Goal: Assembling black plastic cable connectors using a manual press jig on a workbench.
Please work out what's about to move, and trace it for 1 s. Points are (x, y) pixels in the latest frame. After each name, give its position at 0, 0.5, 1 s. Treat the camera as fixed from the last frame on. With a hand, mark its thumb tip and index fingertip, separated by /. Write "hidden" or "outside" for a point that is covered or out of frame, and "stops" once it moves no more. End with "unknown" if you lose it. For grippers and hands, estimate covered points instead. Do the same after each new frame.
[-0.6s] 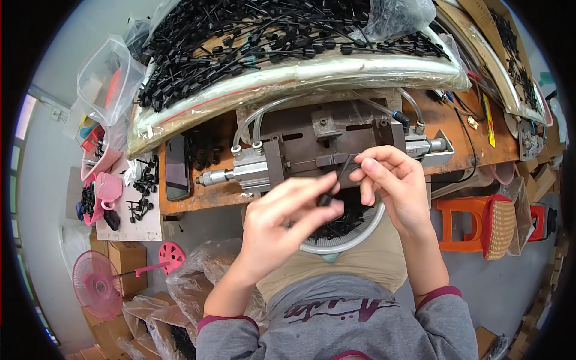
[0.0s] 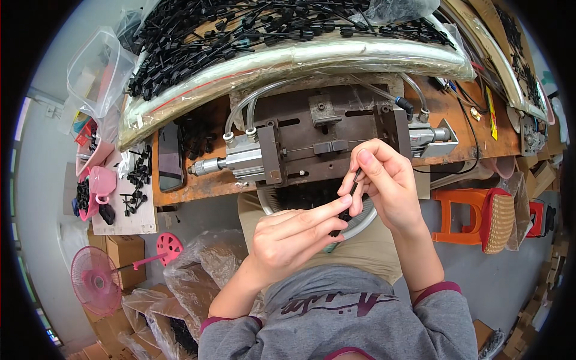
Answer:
right hand: (366, 151)/(352, 164) (365, 160)/(353, 169) (361, 171)/(349, 175)

